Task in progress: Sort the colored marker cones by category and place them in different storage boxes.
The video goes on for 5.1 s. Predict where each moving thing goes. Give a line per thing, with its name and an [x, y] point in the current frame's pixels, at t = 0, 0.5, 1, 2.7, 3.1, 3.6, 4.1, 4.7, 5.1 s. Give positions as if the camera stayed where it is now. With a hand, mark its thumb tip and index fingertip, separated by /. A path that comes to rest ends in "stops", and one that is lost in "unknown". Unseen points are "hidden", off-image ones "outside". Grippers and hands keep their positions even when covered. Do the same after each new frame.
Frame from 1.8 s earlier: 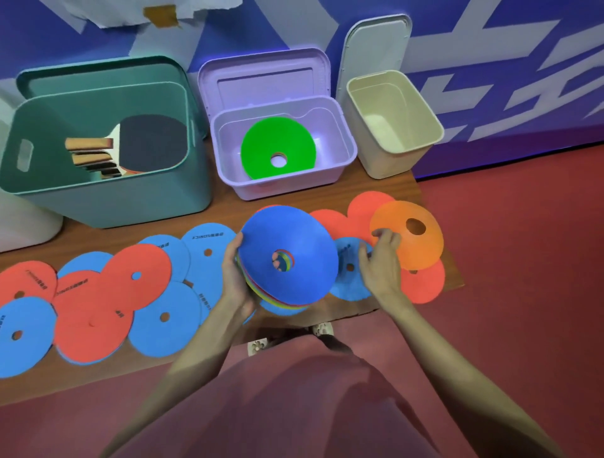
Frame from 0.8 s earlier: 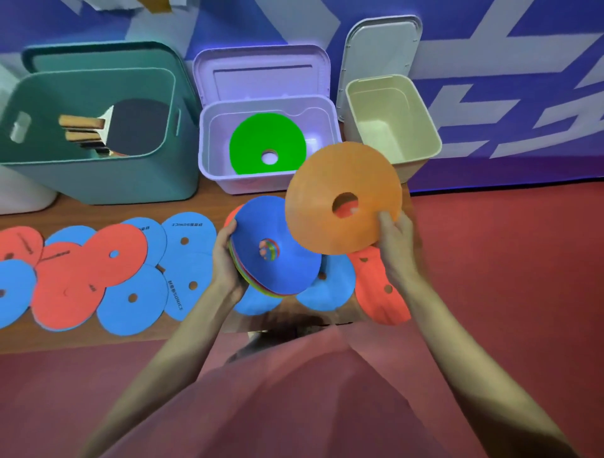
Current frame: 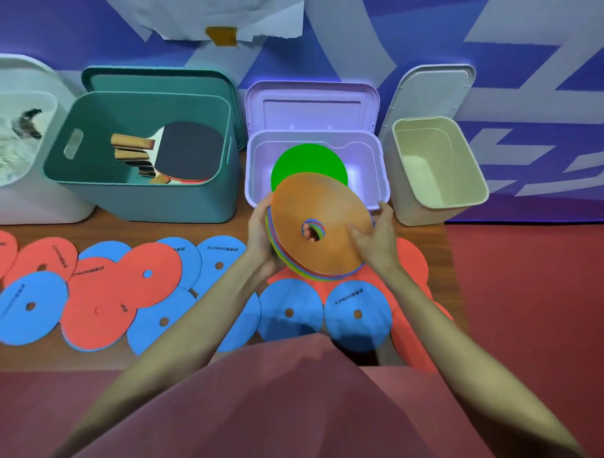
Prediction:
stack of colored cones: [312, 233] [310, 170] [306, 180] hidden hidden hidden hidden hidden hidden
orange cone: [318, 225] [313, 157] [307, 174] stops
red flat disc: [419, 335] [419, 335] [419, 335] [429, 333] [420, 297] [338, 298] [327, 288] [349, 283] [326, 292]
red flat disc: [404, 263] [404, 263] [404, 263] [404, 263] [404, 263] [404, 263] [401, 265] [348, 277] [325, 289]
left hand: [279, 196]/[308, 198] [284, 159]/[283, 165] [265, 179]/[268, 178] [354, 309]/[358, 303] [363, 280]/[370, 294] [323, 290]/[321, 276] [314, 279]/[312, 272] [319, 262]/[335, 260] [293, 271]/[310, 269]
right hand: [349, 227]/[373, 207] [343, 157]/[353, 152] [339, 177]/[345, 175] [441, 318]/[436, 304] [444, 283]/[441, 278] [396, 288]/[399, 282] [427, 264]/[434, 259] [380, 279]/[378, 273] [353, 288]/[354, 283]

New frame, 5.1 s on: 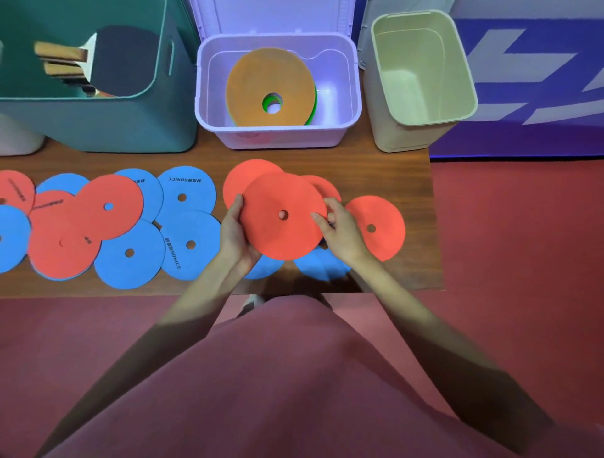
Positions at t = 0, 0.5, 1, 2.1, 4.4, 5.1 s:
red flat disc: [283, 215] [246, 222] [233, 219] hidden hidden hidden
blue flat disc: [323, 250] [323, 250] [319, 208] [184, 222] hidden hidden
blue flat disc: [258, 253] [258, 253] [258, 253] [258, 253] [161, 199] hidden
red flat disc: [253, 186] [253, 186] [253, 186] [253, 186] [244, 191] [199, 191]
left hand: [245, 195]/[266, 194] [210, 200]/[227, 197] [204, 193]/[222, 193] [144, 202]/[171, 199] [95, 170]/[124, 172] [149, 164]/[180, 168]
right hand: [313, 214]/[316, 210] [326, 246]/[354, 225] [336, 191]/[329, 181] [279, 234]/[290, 219] [257, 175]/[264, 166] [227, 183]/[225, 175]

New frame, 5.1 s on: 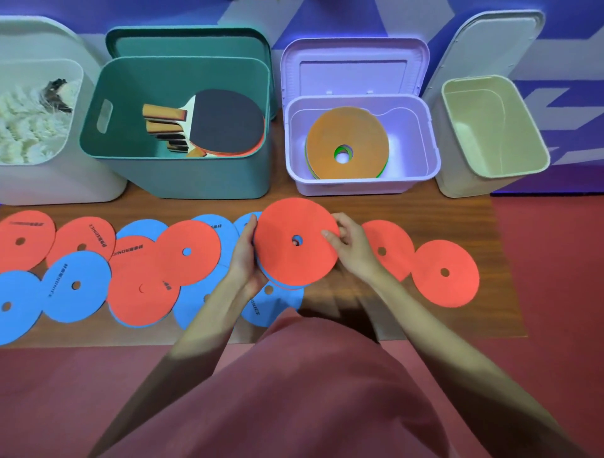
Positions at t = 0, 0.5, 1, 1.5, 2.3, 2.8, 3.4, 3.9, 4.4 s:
red flat disc: [296, 241] [326, 250] [326, 258] [329, 252] hidden hidden hidden hidden hidden
red flat disc: [382, 251] [382, 251] [381, 252] [385, 221] [364, 255] [369, 252] [359, 255] hidden hidden
red flat disc: [444, 273] [444, 273] [444, 273] [444, 273] [444, 273] [433, 271] [395, 235] [351, 266] [267, 283]
left hand: [256, 217]/[283, 220] [294, 223]/[313, 228] [296, 232]/[314, 235] [299, 226]/[317, 227] [342, 226]/[358, 229] [347, 223]/[367, 228] [338, 223]/[362, 222] [315, 250]/[340, 245] [225, 273]/[243, 267]
right hand: [322, 233]/[321, 225] [381, 244]/[391, 235] [403, 250]/[408, 245] [419, 220]/[413, 216] [425, 258]/[433, 256] [450, 281]/[477, 283] [439, 243]/[431, 222] [382, 264]/[386, 256] [298, 262]/[299, 275]

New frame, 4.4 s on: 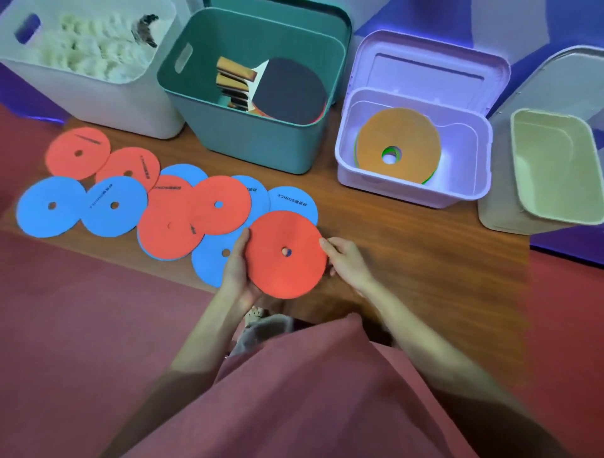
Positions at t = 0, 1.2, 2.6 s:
red flat disc: [286, 253] [123, 222] hidden
red flat disc: [218, 204] [186, 168] [104, 251]
red flat disc: [171, 226] [171, 226] [175, 214]
left hand: [252, 229]/[269, 229] [84, 203]/[106, 201] [48, 243]/[70, 233]
right hand: [320, 242]/[318, 255] [214, 158]/[206, 151] [191, 195]/[189, 188]

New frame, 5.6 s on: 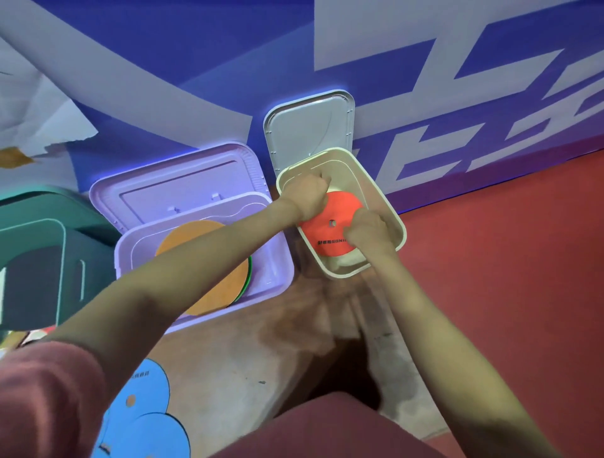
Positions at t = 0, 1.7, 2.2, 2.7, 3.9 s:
red flat disc: [332, 223] [253, 295] [253, 295] hidden hidden
left hand: [318, 194]/[315, 187] outside outside outside outside
right hand: [349, 227]/[358, 226] outside/[103, 457] outside outside/[121, 445] [63, 449]/[82, 424]

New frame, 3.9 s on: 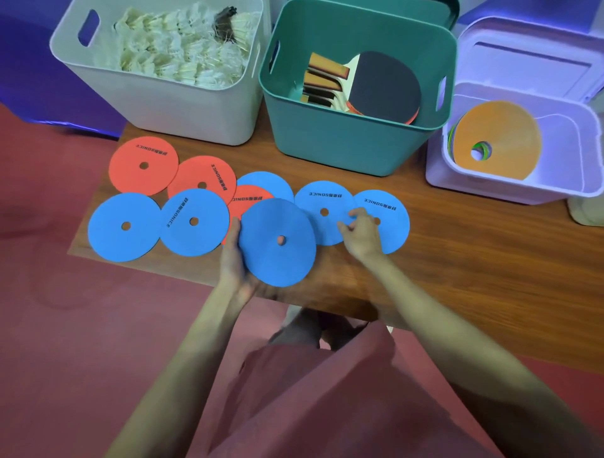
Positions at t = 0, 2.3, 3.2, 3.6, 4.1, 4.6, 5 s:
blue flat disc: [325, 212] [295, 241] hidden hidden hidden hidden hidden
blue flat disc: [377, 221] [378, 221] [242, 233] [130, 246] [116, 238] hidden hidden
blue flat disc: [193, 222] [193, 222] [193, 222] [193, 222] [199, 216] [122, 223] [115, 241]
left hand: [240, 217]/[263, 214] [278, 211]/[299, 210] [189, 204]/[218, 206] [50, 218]/[99, 220] [37, 218]/[84, 217] [68, 209]/[99, 204] [54, 222]/[97, 216]
right hand: [339, 222]/[348, 214] [407, 214]/[402, 213] [272, 223]/[273, 222] [219, 218]/[236, 207] [222, 202]/[223, 193] [150, 202]/[140, 186] [146, 226]/[145, 216]

